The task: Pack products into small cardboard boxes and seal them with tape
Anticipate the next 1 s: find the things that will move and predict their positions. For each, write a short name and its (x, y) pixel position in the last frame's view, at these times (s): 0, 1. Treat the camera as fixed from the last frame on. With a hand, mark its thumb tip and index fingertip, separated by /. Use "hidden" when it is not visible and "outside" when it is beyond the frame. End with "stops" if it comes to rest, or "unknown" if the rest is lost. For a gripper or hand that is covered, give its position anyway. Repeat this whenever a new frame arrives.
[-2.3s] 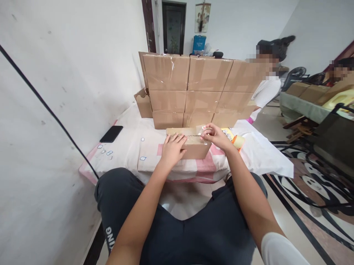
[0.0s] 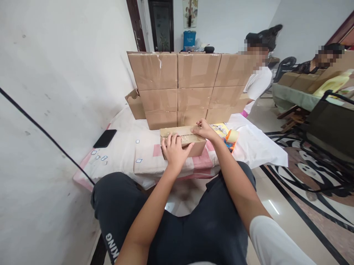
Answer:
small cardboard box: (183, 141) (216, 120)
left hand: (192, 143)/(183, 138) (187, 155)/(190, 150)
right hand: (192, 131)/(197, 125) (226, 137)/(241, 121)

